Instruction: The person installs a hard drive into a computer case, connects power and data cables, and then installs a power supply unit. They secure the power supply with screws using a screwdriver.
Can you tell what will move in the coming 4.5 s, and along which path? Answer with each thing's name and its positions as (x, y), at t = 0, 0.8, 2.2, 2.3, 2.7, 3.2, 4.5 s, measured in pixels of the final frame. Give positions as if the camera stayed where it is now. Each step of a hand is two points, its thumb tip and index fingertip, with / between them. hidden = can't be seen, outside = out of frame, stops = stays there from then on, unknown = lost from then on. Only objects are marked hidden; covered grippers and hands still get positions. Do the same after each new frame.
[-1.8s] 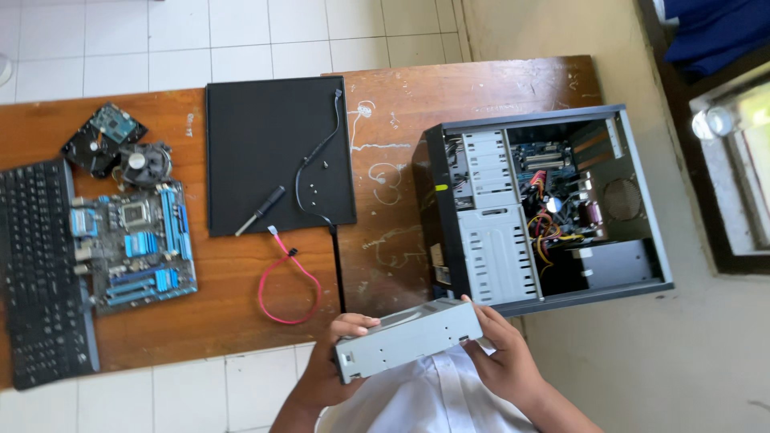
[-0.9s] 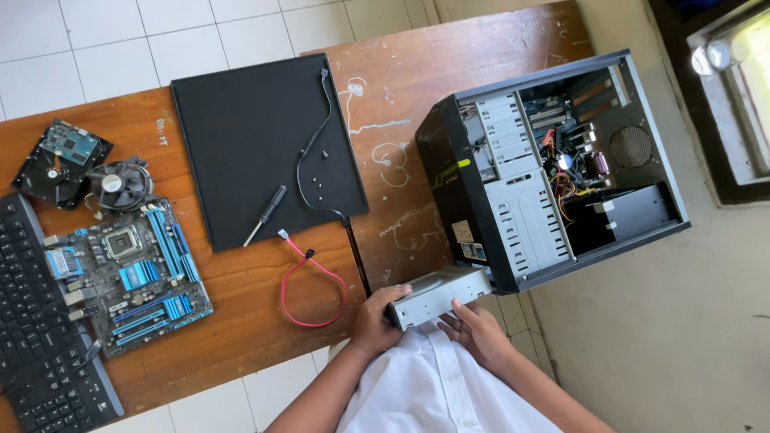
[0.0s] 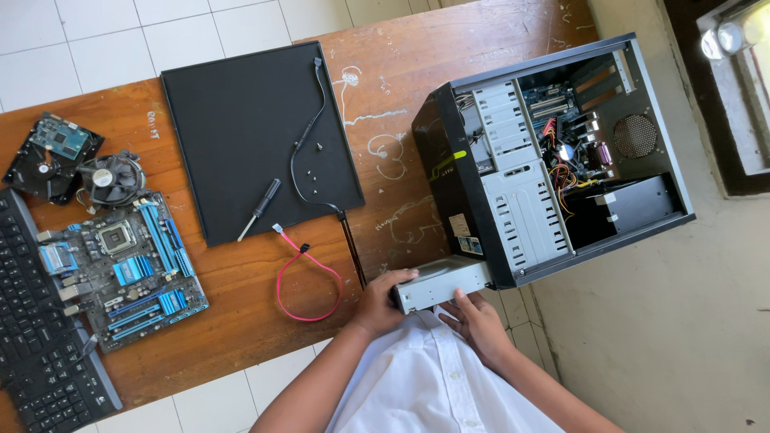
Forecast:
grey metal optical drive: (443, 284) (448, 283) (468, 269) (468, 269) hidden hidden hidden
left hand: (416, 305)/(416, 275) (427, 303)/(424, 282) (483, 328)/(463, 279) (485, 329)/(466, 276) (481, 326)/(465, 275) (443, 317)/(441, 306) (474, 262)/(448, 238)
right hand: (459, 290)/(450, 287) (489, 294)/(498, 282) (505, 301)/(510, 282) (503, 301)/(508, 284) (491, 305)/(497, 287) (509, 305)/(529, 287) (479, 277)/(514, 243)

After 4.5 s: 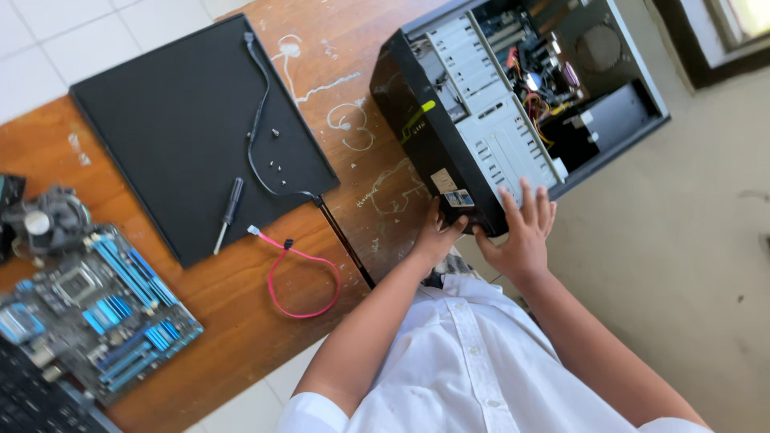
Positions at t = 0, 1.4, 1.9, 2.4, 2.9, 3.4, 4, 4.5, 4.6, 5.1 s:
left hand: (468, 219)/(436, 201) (482, 219)/(496, 198) (447, 213)/(448, 217) (454, 224)/(457, 224) (460, 239)/(460, 229) (458, 239)/(457, 223) (457, 254)/(450, 222) (468, 246)/(466, 220) (470, 244)/(467, 218) (486, 241)/(477, 218)
right hand: (476, 232)/(505, 189) (480, 229)/(528, 203) (467, 232)/(517, 200) (482, 228)/(506, 197) stops

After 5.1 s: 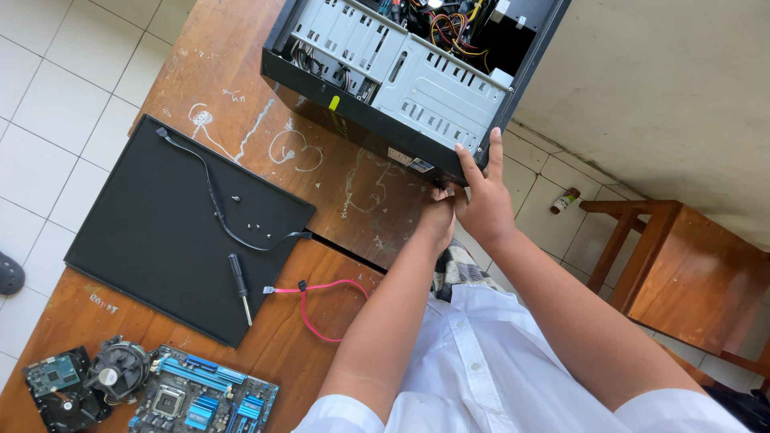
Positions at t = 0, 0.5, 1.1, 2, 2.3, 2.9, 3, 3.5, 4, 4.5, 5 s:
small silver screw: (257, 225) (257, 225) (257, 225) hidden hidden (505, 129) (527, 122) (520, 128) (498, 85) (501, 79) (496, 92)
left hand: (464, 193)/(449, 172) (441, 211)/(440, 190) (359, 294)/(349, 288) (265, 226)/(264, 230) (257, 209)/(261, 212) (516, 113)/(503, 130) (538, 112)/(524, 126) (517, 120)/(522, 122) (495, 73)/(496, 72) (499, 94)/(492, 94) (499, 100)/(500, 99)
right hand: (459, 185)/(457, 146) (451, 196)/(467, 141) (424, 221)/(411, 196) (394, 253)/(379, 242) (417, 213)/(391, 199) (515, 110)/(506, 112) (537, 106)/(529, 107) (534, 119)/(523, 106) (511, 71)/(506, 67) (516, 69)/(509, 65) (508, 77)/(501, 82)

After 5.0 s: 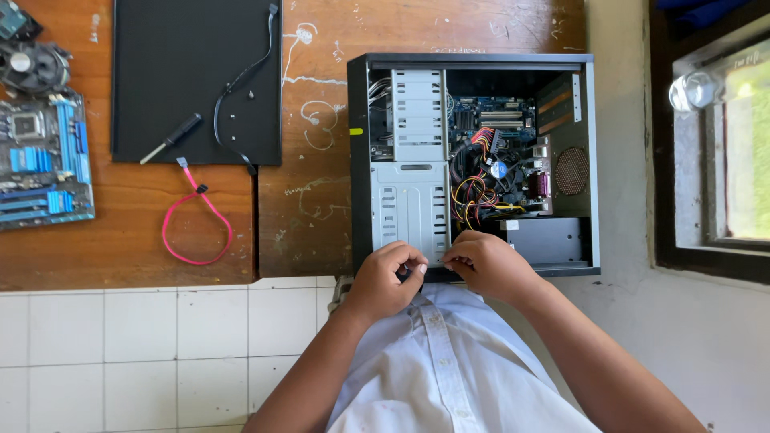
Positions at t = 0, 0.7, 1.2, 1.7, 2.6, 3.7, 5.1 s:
left hand: (422, 265)/(425, 265) (409, 269)/(411, 269) (404, 269)/(408, 269) (403, 268)/(406, 269) (400, 268)/(404, 268) (401, 267)/(405, 266) (385, 267)/(389, 269)
right hand: (453, 263)/(447, 261) (446, 262)/(439, 257) (441, 262)/(441, 254) (442, 262)/(442, 252) (440, 260)/(440, 251) (439, 261)/(437, 252) (428, 206)/(430, 203)

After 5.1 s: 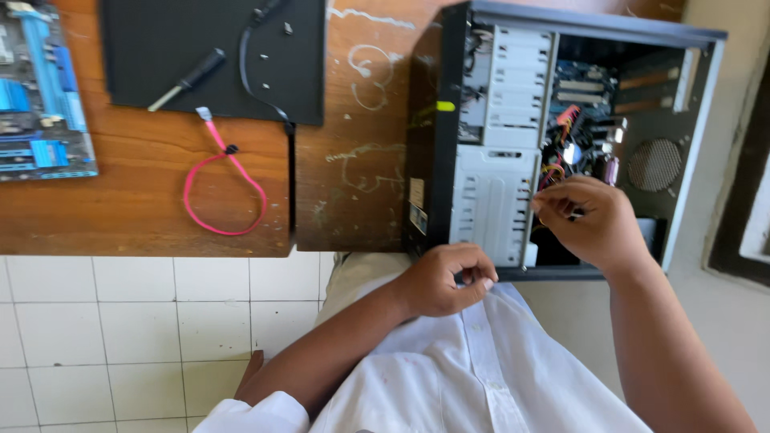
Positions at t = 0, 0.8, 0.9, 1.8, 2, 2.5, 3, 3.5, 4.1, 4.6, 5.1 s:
black-handled screwdriver: (190, 79) (188, 73) (182, 53) (629, 248) (609, 272) (595, 279) (600, 284) (600, 285) (602, 289) (599, 287) (596, 290)
left hand: (486, 278)/(490, 281) (192, 90)/(188, 77) (186, 76)/(185, 62) (511, 259)/(508, 259) (524, 278)/(519, 255) (525, 282)/(515, 250) (523, 280)/(512, 256) stops
right hand: (531, 208)/(531, 203) (448, 223)/(443, 206) (440, 220)/(435, 201) (590, 246)/(605, 238) (563, 269)/(588, 257) (554, 273)/(575, 266) (559, 277)/(583, 272) (555, 276)/(579, 273) (558, 277)/(583, 275) (556, 276)/(579, 276) (552, 280)/(575, 280)

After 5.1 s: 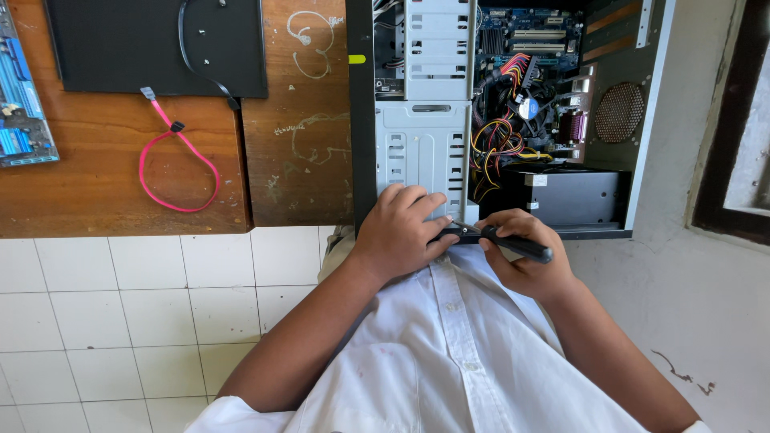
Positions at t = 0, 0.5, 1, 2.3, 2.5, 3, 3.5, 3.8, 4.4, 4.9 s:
black-handled screwdriver: (505, 239) (490, 236) (482, 234) (516, 235) (508, 239) (489, 249) (473, 257) (489, 236) (473, 222) (468, 229)
left hand: (457, 235)/(448, 221) (455, 235)/(447, 213) (448, 232)/(447, 213) (508, 255)/(511, 254) (508, 252)/(515, 248) (505, 255)/(514, 272) (444, 237)/(447, 230) (446, 233)/(449, 213) (420, 224)/(434, 230) (412, 231)/(424, 239)
right hand: (481, 237)/(500, 235) (471, 235)/(483, 231) (468, 232)/(480, 225) (475, 229)/(479, 232) (483, 225)/(489, 233) (463, 254)/(476, 248) (488, 249)/(489, 262) (483, 247)/(472, 241) (523, 240)/(511, 235) (516, 256)/(500, 246)

